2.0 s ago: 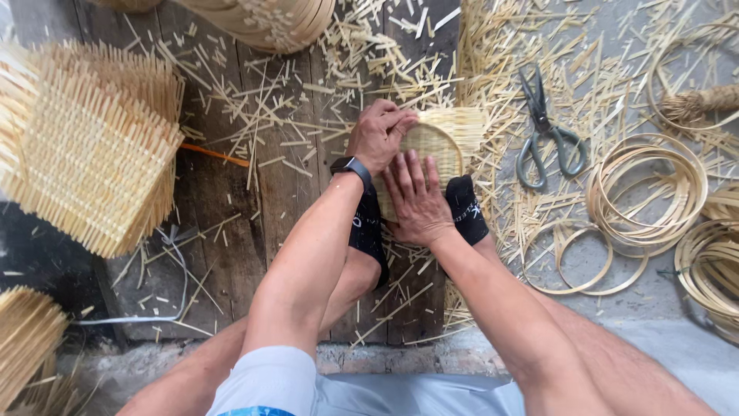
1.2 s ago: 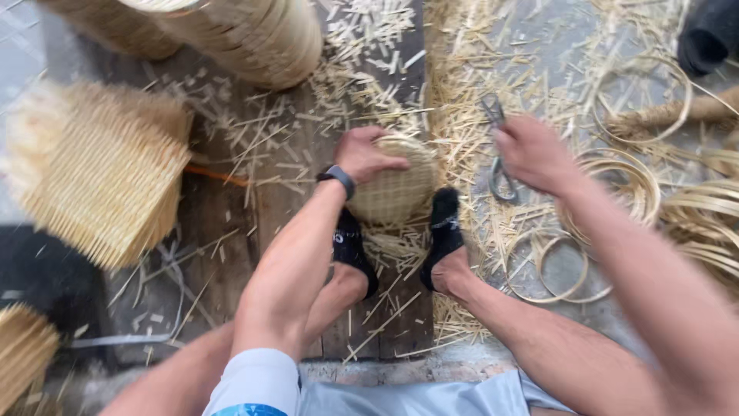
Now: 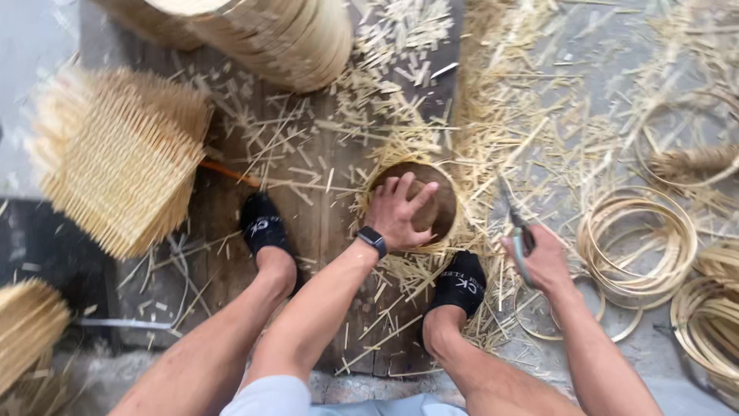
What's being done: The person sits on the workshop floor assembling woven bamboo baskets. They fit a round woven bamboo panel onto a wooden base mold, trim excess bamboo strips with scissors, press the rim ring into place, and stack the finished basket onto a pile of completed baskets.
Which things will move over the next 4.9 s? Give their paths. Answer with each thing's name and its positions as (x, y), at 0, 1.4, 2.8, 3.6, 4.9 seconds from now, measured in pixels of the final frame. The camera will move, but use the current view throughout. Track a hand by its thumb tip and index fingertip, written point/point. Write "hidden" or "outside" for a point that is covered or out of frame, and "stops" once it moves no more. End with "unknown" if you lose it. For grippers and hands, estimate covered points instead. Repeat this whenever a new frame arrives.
large metal scissors: (518, 231) (481, 192) (478, 190) (472, 189) (470, 191)
left hand: (431, 235)/(436, 184) (443, 227)/(426, 173) (421, 244)/(436, 192) (427, 235)/(430, 184) (414, 241)/(435, 195)
right hand: (504, 243)/(522, 246) (489, 210)/(518, 196) (488, 201)/(513, 196) (483, 198)/(513, 190) (494, 200)/(505, 201)

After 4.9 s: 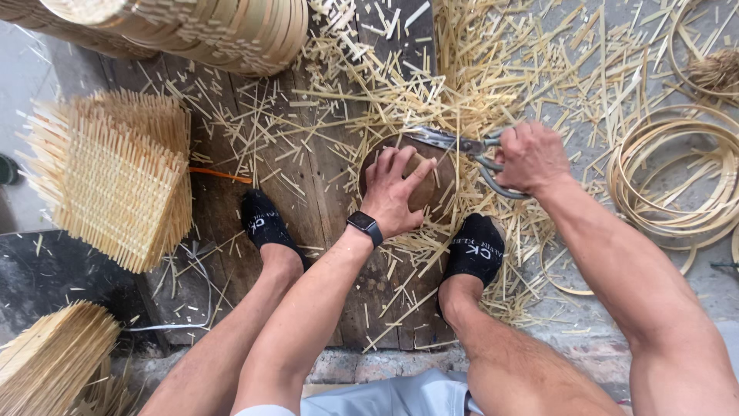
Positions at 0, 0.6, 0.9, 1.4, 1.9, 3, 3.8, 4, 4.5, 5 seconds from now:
large metal scissors: (473, 148) (551, 110) (551, 110) (551, 110) (551, 110) (551, 110) (551, 110) (551, 110) (551, 110) hidden
round wooden mold: (409, 179) (415, 185) (415, 185) (415, 185) (415, 185) (505, 177) (444, 182) (443, 181) (452, 207) (452, 207)
round woven bamboo basket: hidden hidden hidden hidden hidden (383, 171) outside outside hidden hidden
stack of woven baskets: (202, 29) (202, 29) (202, 29) (202, 29) (202, 29) (202, 29) (202, 29) (202, 29) outside outside
stack of woven baskets: (81, 35) (81, 35) (81, 35) (81, 35) (81, 35) (81, 35) (81, 35) (81, 35) (81, 35) outside
left hand: (418, 213)/(432, 161) (410, 141)/(401, 134) (412, 135)/(404, 131) (372, 188)/(367, 187) (392, 209)/(393, 206) (420, 208)/(419, 187) outside outside (305, 101)/(238, 88) (153, 46)/(115, 54)
right hand: (505, 153)/(518, 152) (459, 171)/(460, 174) (457, 169)/(464, 173) (453, 198)/(454, 202) (448, 201)/(451, 203) (532, 202)/(510, 171) (499, 174)/(471, 188) (495, 178)/(477, 197) (480, 105)/(486, 104) outside

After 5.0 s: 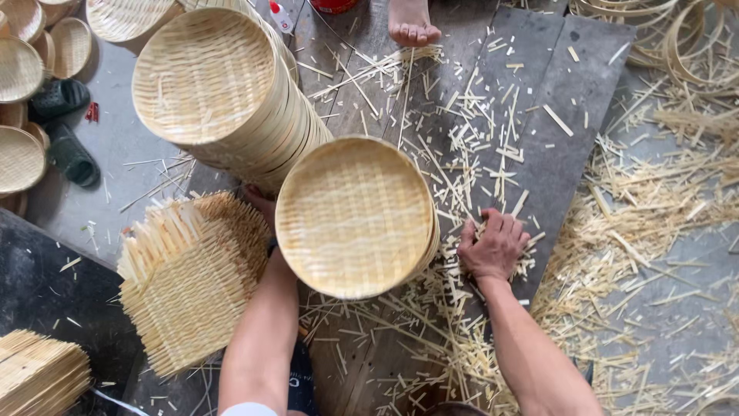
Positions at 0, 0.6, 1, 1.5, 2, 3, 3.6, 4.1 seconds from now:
stack of woven baskets: (358, 217) (358, 217) (358, 217) (358, 217) (360, 231) (261, 135) (230, 126) (238, 137)
stack of woven baskets: (225, 95) (267, 82) (306, 34) (324, 34) (345, 63) stops
left hand: (295, 186)/(259, 172) (339, 171)/(292, 150) (362, 122)/(297, 89) (361, 109)/(293, 77) (363, 277)/(351, 260) (355, 204)/(300, 198) (331, 182)/(266, 179) (388, 284)/(341, 262)

